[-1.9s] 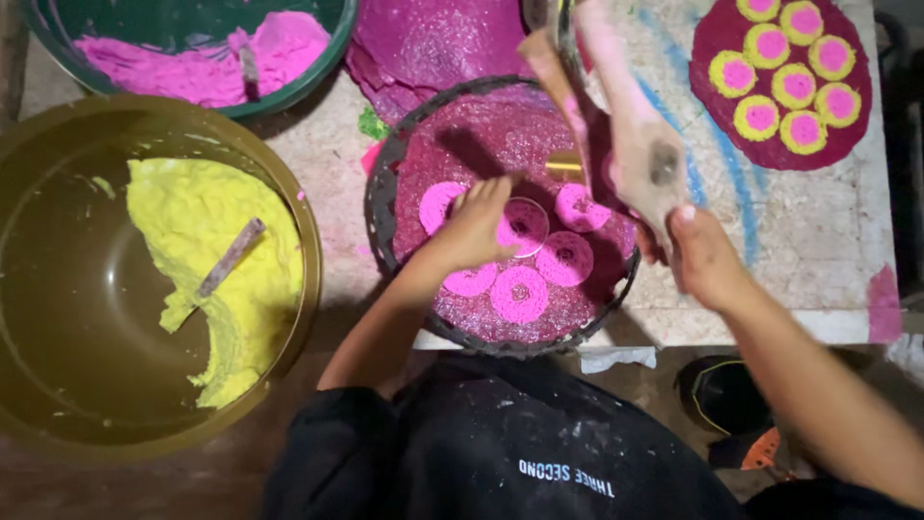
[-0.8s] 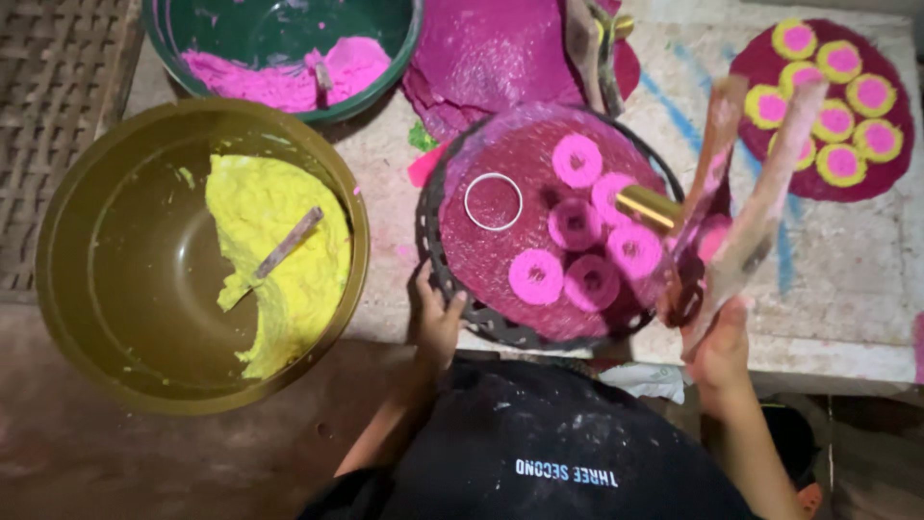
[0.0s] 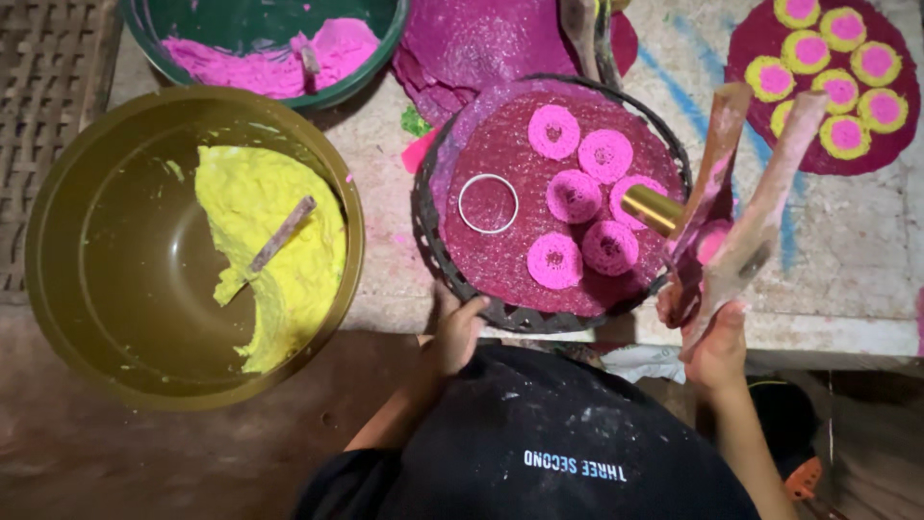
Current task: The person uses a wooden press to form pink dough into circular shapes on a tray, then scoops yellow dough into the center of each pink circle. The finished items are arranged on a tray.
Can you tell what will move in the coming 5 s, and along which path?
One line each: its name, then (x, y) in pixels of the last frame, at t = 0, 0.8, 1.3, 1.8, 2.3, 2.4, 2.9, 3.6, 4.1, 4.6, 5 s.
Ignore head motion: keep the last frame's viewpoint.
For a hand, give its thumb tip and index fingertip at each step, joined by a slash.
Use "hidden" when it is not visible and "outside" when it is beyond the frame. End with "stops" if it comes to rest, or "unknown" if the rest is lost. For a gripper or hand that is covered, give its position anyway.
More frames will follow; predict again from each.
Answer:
wooden press with pink dough stains: (722, 231) (616, 234) (509, 211) (519, 208) (510, 220) (523, 212) (557, 179) (769, 258) (513, 382) (358, 448) (169, 241)
white ring mold: (488, 204) (497, 249) (497, 250) (497, 250) (497, 250) (497, 250) (495, 250) (509, 190) (528, 197) stops
left hand: (486, 299)/(464, 261) (505, 251)/(491, 209) (359, 158)/(397, 173) (392, 157)/(417, 173) (390, 169)/(411, 185) (404, 166)/(423, 182) (496, 268)/(467, 198) (514, 220)/(496, 137) (564, 411)/(588, 380) (337, 434)/(341, 425) (237, 345)/(258, 319)
right hand: (748, 316)/(680, 283) (670, 284)/(624, 293) (548, 221)/(567, 257) (552, 222)/(573, 229) (548, 231)/(568, 261) (558, 224)/(583, 243) (604, 215)/(587, 216) (785, 322)/(720, 326) (577, 440)/(613, 367) (393, 496)/(422, 456) (307, 117)/(302, 96)

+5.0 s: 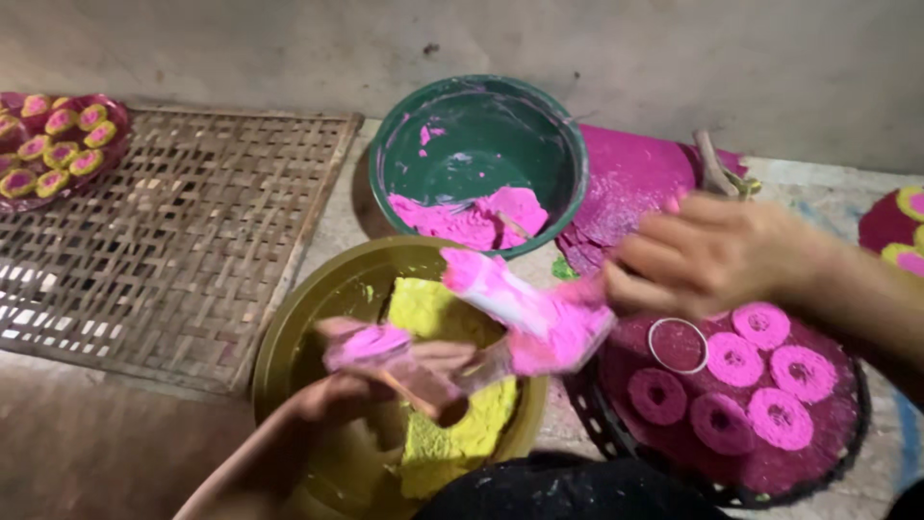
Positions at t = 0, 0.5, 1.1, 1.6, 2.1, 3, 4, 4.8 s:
wooden press with pink dough stains: (476, 347) (363, 149) (372, 149) (343, 132) (460, 254) (480, 337) (429, 270) (551, 260)
pink-stained dough spatula: (511, 225) (508, 218) (468, 198) (454, 201) (521, 244) (547, 359) (499, 276) (512, 237)
left hand: (506, 443)/(511, 422) (385, 171)/(385, 169) (393, 171)/(396, 167) (367, 161)/(362, 157) (467, 262)/(460, 228) (433, 404)/(492, 325) (467, 297)/(417, 233) (526, 343)/(536, 327)
right hand: (610, 270)/(618, 257) (529, 220)/(534, 219) (478, 226)/(477, 222) (491, 215)/(466, 206) (544, 241)/(529, 238) (641, 379)/(592, 332) (552, 311)/(538, 282) (647, 223)/(601, 154)

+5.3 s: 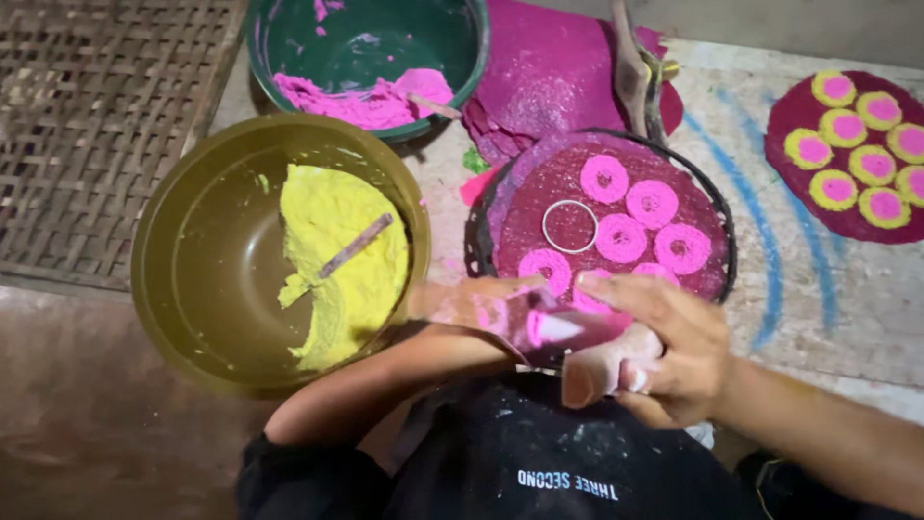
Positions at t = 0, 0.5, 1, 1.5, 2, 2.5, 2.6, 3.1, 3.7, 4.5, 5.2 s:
wooden press with pink dough stains: (560, 329) (621, 278) (737, 261) (719, 257) (599, 270) (564, 236) (557, 238) (569, 228) (607, 231) (746, 259) (745, 269)
white ring mold: (570, 227) (570, 227) (570, 227) (570, 227) (570, 227) (570, 227) (570, 227) (570, 227) (570, 227) (523, 207) (517, 238)
round black woven tray with maroon liner: (602, 246) (602, 246) (600, 250) (576, 257) (582, 246) (582, 246) (582, 246) (582, 246) (582, 246) (582, 246) (582, 262)
left hand: (551, 339)/(546, 312) (572, 308)/(588, 276) (473, 237)/(469, 214) (476, 323)/(464, 288) (455, 179)/(528, 143) (454, 173)/(475, 176) (453, 179)/(471, 184) (472, 161)/(488, 169) (506, 174)/(527, 171) (519, 278)/(497, 210) (468, 255)/(463, 225)
right hand: (613, 378)/(613, 362) (666, 373)/(612, 341) (714, 358)/(708, 306) (699, 346)/(699, 298) (663, 286)/(631, 342) (606, 252)/(629, 303) (596, 252)/(620, 312) (600, 249)/(614, 274) (646, 248)/(654, 268) (797, 327)/(720, 300) (788, 339)/(711, 317)

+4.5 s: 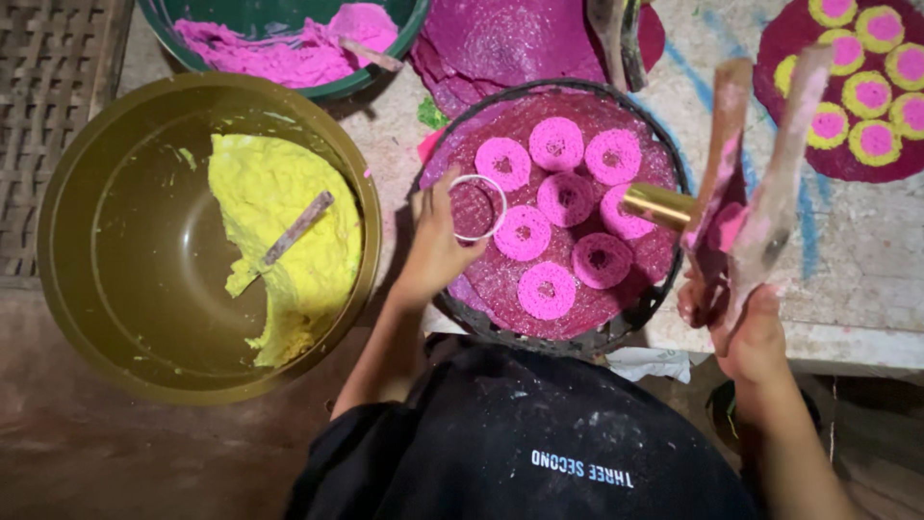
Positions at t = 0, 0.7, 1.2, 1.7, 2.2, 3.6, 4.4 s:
wooden press with pink dough stains: (732, 217) (730, 233) (676, 226) (560, 247) (477, 229) (512, 215) (681, 233)
white ring mold: (474, 208) (466, 259) (466, 259) (466, 259) (466, 259) (466, 259) (483, 273)
round black woven tray with maroon liner: (553, 217) (554, 222) (552, 210) (548, 247) stops
left hand: (487, 244)/(456, 171) (431, 219)/(422, 185) (465, 276)/(452, 255) (426, 213)/(453, 170) (348, 163)/(389, 179) (408, 154)/(467, 155) (504, 279)/(452, 204)
right hand: (783, 295)/(701, 258) (771, 305)/(691, 274) (738, 278)/(663, 269) (631, 251)/(601, 288) (532, 221)/(563, 253) (560, 207)/(560, 212) (702, 269)/(645, 275)

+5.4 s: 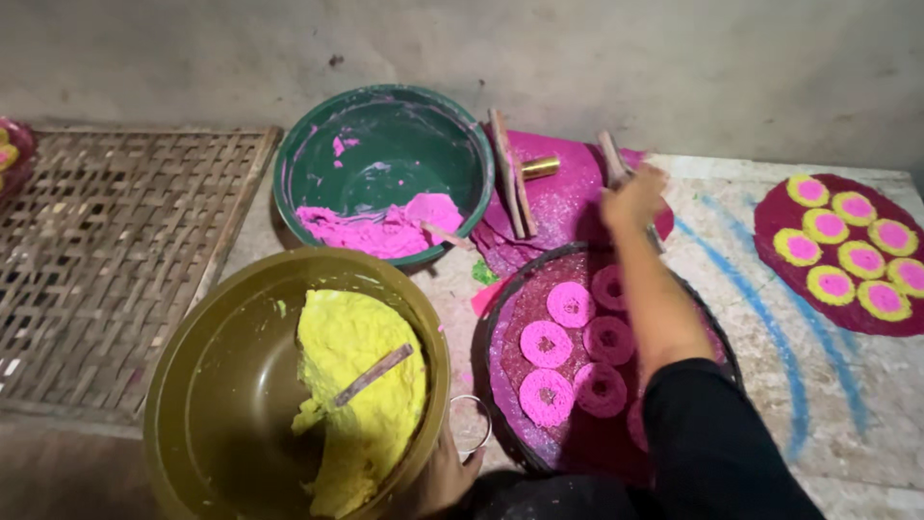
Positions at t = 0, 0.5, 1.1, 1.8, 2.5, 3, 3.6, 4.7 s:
wooden press with yellow dough stains: (618, 170) (637, 162) (543, 331) (530, 310) (528, 294) (597, 319) (616, 325) outside
white ring mold: (463, 425) (455, 408) (446, 391) stops
left hand: (484, 444)/(442, 399) (483, 427)/(478, 395) (444, 273)/(472, 282) (433, 253)/(467, 266) (446, 236)/(476, 253) (507, 257)/(531, 276) (516, 250)/(547, 261) outside
right hand: (599, 188)/(642, 165) (656, 190)/(661, 207) (590, 327)/(605, 357) (579, 315)/(585, 337) (571, 307)/(574, 313) (636, 334)/(642, 344) (647, 335)/(654, 352) outside/(608, 485)

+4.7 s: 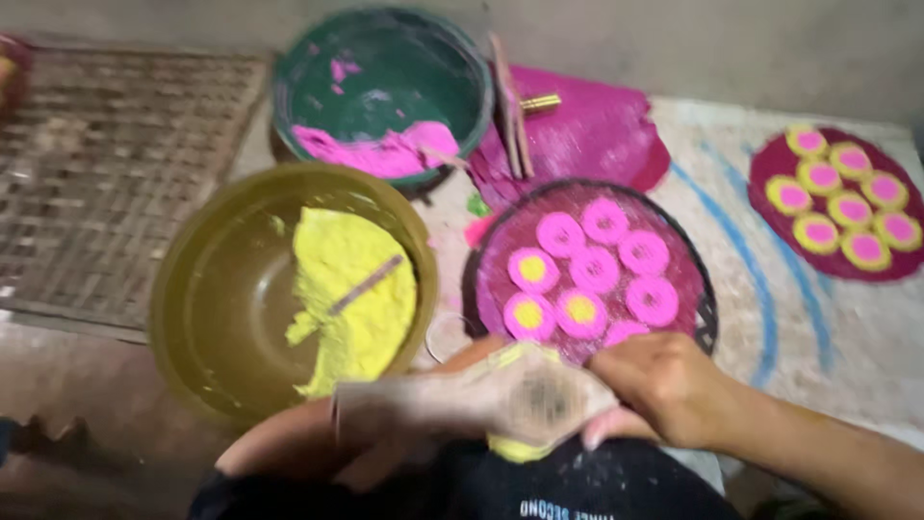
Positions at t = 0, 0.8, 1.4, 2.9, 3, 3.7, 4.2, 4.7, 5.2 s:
wooden press with yellow dough stains: (527, 402) (357, 371) (274, 305) (258, 224) (266, 231) (320, 238) (319, 272) (289, 241) (314, 199)
brown dough spatula with yellow stains: (365, 285) (365, 285) (385, 281) (380, 316) (397, 295) (367, 278) (330, 280) (342, 267) (329, 317)
left hand: (581, 429)/(594, 422) (296, 393)/(351, 358) (310, 321)/(296, 299) (281, 252)/(216, 183) (289, 255)/(219, 189) (295, 256)/(303, 205) (329, 304)/(319, 249) (300, 258)/(257, 210) (326, 242)/(324, 215)
right hand: (587, 444)/(611, 384) (548, 340)/(527, 316) (433, 275)/(410, 237) (399, 334)/(390, 297) (410, 316)/(403, 280) (414, 296)/(395, 262) (378, 283)/(345, 274) (373, 303)/(356, 262) (351, 336)/(341, 296)

